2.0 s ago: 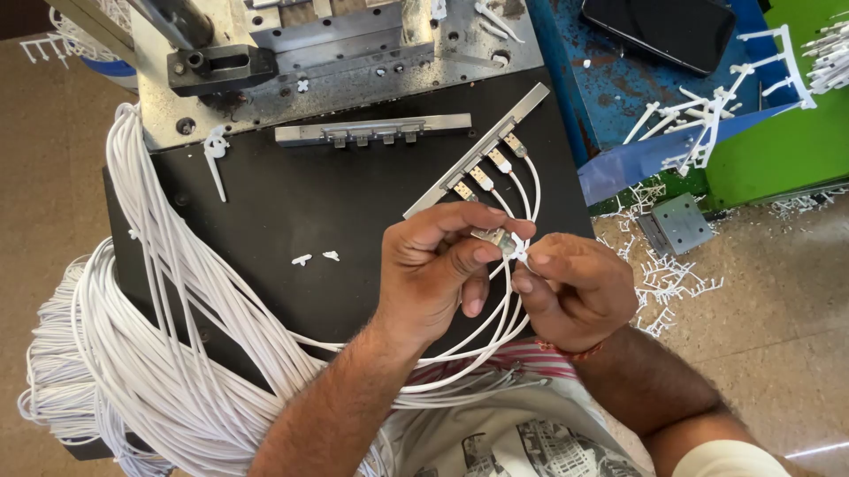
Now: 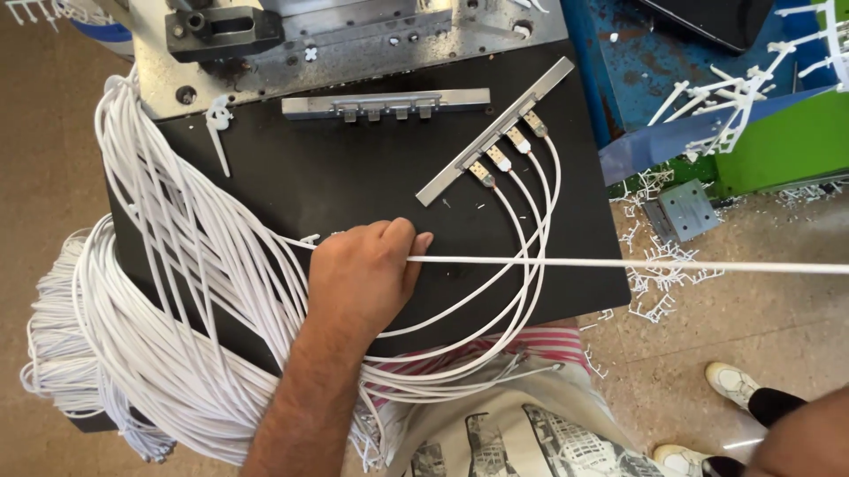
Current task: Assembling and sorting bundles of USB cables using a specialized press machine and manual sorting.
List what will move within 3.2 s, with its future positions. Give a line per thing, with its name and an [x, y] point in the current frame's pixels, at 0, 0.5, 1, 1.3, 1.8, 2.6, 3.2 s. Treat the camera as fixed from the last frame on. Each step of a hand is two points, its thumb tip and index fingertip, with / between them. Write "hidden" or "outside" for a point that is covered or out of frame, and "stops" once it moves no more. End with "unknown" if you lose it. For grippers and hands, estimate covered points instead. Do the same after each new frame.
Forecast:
metal jig bar: [494, 130] [494, 130] [494, 130] [496, 127] [438, 117] outside outside
set of four white USB cables: [533, 245] [533, 245] [533, 245] [533, 245] [541, 251] [409, 145] [409, 147]
single white USB cable: [531, 261] [499, 200] [529, 303] [532, 423] hidden hidden hidden
left hand: [430, 238]/[397, 255] [402, 210]/[378, 234] [496, 350]/[451, 321] [497, 469]/[470, 423] [475, 301]/[468, 230] [375, 5]/[400, 30] [334, 1]/outside

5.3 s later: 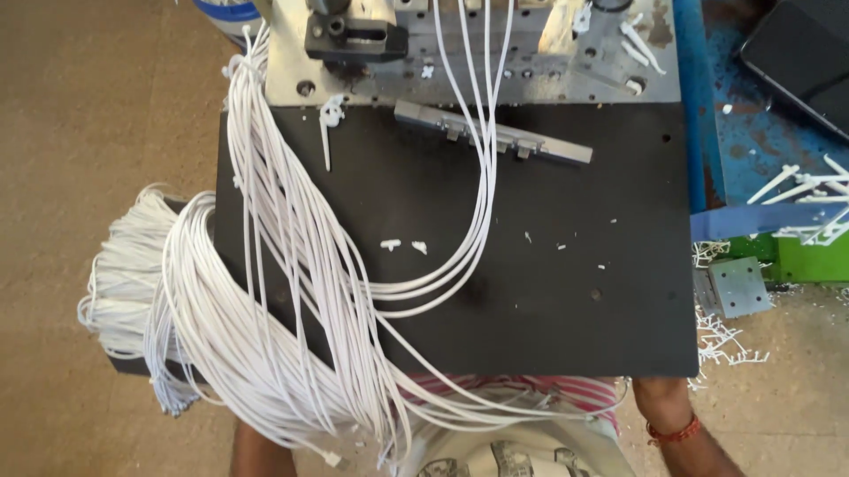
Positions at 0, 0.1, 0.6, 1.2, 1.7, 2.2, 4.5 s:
thick bundle of white cables: [232, 338] [232, 338] [237, 335] [256, 250] [294, 266] [293, 256] [66, 247]
small bunch of white USB cables: [471, 413] [471, 413] [471, 413] [450, 402] [464, 403] [465, 397] [463, 393]
left hand: outside/[225, 439] [183, 450]/[224, 380] [159, 248]/[205, 224] [242, 102]/[267, 103] [278, 127]/[233, 101] [270, 111]/[262, 122] [129, 212]/[92, 189]
right hand: [636, 352]/[639, 325] [613, 371]/[614, 343] [558, 381]/[548, 369] [525, 403]/[506, 374] [529, 402]/[497, 375] [540, 397]/[516, 367] [547, 367]/[537, 347]

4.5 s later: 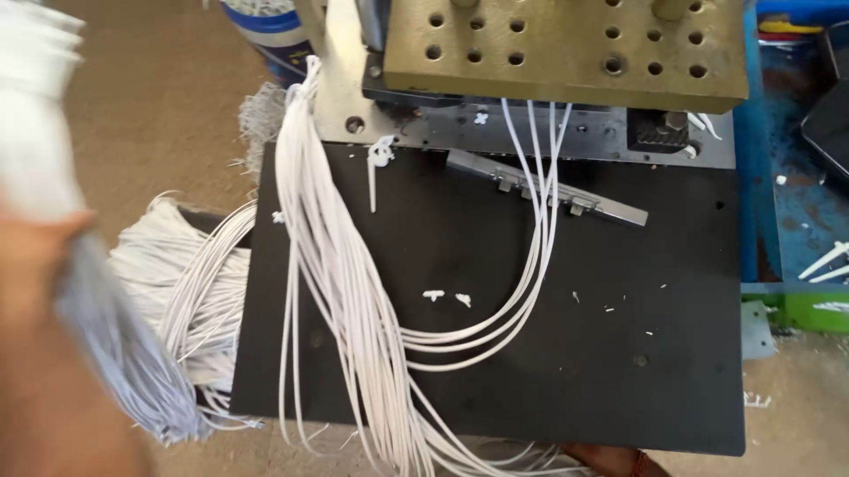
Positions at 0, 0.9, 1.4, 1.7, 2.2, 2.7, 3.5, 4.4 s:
small bunch of white USB cables: [478, 461] [454, 447] [485, 443] outside outside outside [679, 455] [625, 452]
left hand: [132, 218]/[93, 188] [284, 403]/[272, 390] outside/[250, 473] outside outside outside outside/[636, 473] outside/[636, 424]
right hand: [554, 427]/[544, 400] outside/[512, 449] outside/[548, 472] outside outside outside outside [679, 449]/[701, 401]

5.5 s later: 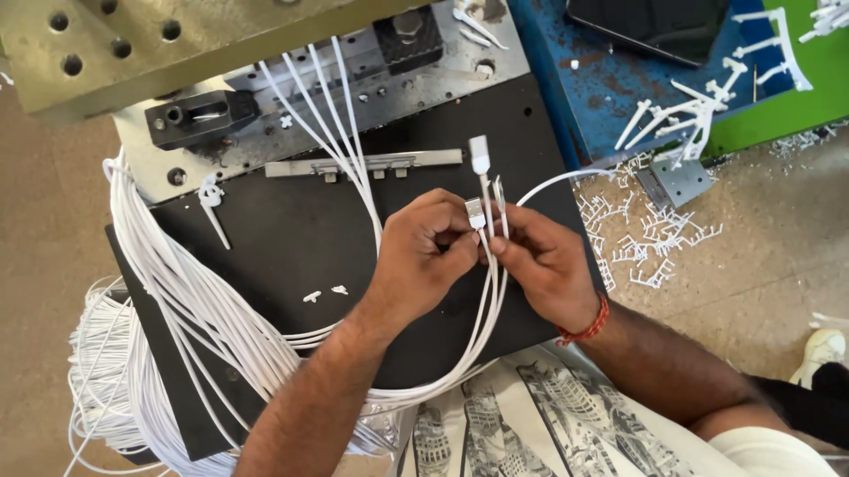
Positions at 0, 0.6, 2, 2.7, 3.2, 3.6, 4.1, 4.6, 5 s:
small bunch of white USB cables: [488, 311] [492, 313] [501, 321] [497, 317] [503, 312] [508, 309] [504, 317] [507, 328] [508, 319]
left hand: [477, 233]/[476, 237] [449, 219]/[437, 226] [471, 247]/[459, 246] [448, 219]/[451, 206] [467, 217]/[474, 207] [469, 230]/[468, 223] [473, 230]/[463, 228] [484, 255]/[476, 251] [450, 220]/[453, 222]
right hand: [496, 244]/[484, 207] [496, 257]/[488, 231] [499, 265]/[489, 238] [496, 259]/[487, 229] [496, 245]/[485, 224] [495, 234]/[491, 223] [486, 231]/[488, 225] [499, 251]/[499, 245] [525, 219]/[496, 207]

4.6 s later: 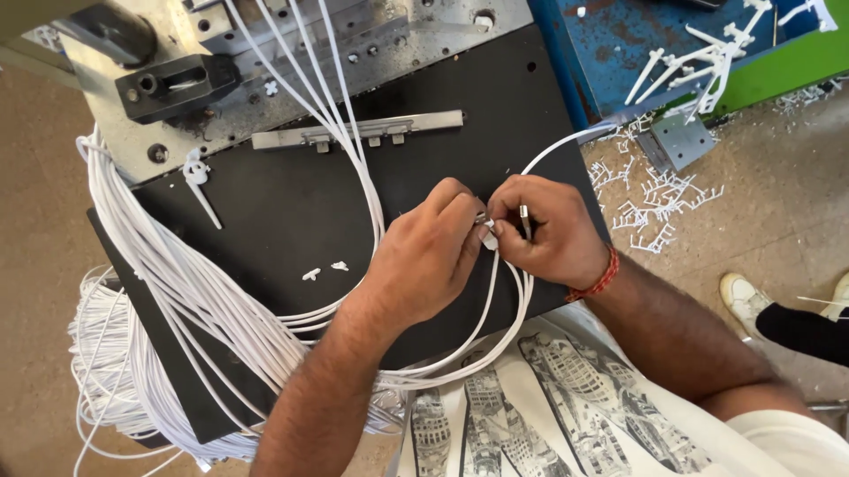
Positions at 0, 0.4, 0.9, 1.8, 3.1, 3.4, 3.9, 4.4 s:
small bunch of white USB cables: [511, 302] [511, 292] [512, 283] [491, 262] [490, 268] [510, 278] [470, 230] [462, 219]
left hand: [485, 226]/[476, 222] [447, 191]/[451, 193] [520, 244]/[497, 240] [538, 232]/[526, 204] [510, 171]/[518, 149] [480, 118]/[478, 83] [386, 76]/[398, 35] [399, 104]/[412, 91]
right hand: [500, 222]/[500, 216] [527, 186]/[496, 176] [592, 169]/[511, 109] [823, 138]/outside [510, 202]/[490, 186] [504, 209]/[484, 209] [440, 112]/[426, 121] [443, 115]/[422, 127]

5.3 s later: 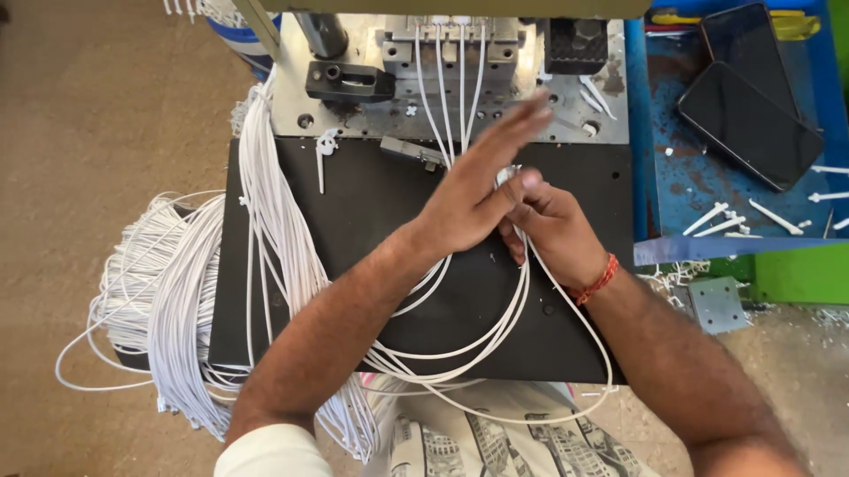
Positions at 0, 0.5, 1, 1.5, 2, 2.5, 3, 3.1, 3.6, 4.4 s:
small bunch of white USB cables: [520, 291] [518, 294] [516, 300] [519, 296] [523, 295] [511, 283] [470, 255] [467, 249] [454, 242] [322, 345]
left hand: [534, 176]/[549, 125] outside outside [476, 9]/outside outside [536, 242]/[542, 225] [485, 201]/[496, 198] [483, 196]/[493, 193] [466, 178]/[478, 177] [352, 321]/[341, 281]
right hand: [510, 196]/[501, 211] [481, 208]/[489, 219] [477, 215]/[506, 222] [478, 214]/[501, 218] [482, 213]/[508, 219] [464, 160]/[468, 139] outside outside outside [806, 205]/[763, 174]

